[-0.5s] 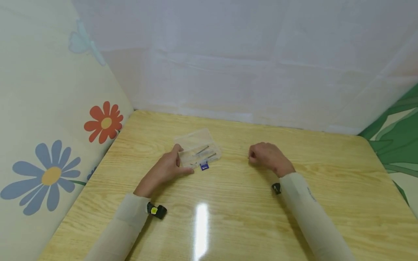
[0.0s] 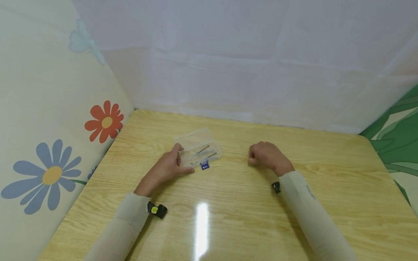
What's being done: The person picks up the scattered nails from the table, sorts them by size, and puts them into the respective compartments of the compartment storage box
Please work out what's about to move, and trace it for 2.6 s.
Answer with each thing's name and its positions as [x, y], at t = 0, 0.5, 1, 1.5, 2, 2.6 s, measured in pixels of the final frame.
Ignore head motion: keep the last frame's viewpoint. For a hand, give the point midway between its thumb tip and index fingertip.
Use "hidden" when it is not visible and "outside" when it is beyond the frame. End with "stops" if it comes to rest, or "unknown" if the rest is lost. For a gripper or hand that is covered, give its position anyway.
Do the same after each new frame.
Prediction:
small metal nail: [249, 161] [248, 161] [241, 160] [224, 158] [204, 157] [194, 157]
right hand: [249, 161] [246, 163] [238, 161] [221, 160] [201, 159] [190, 157]

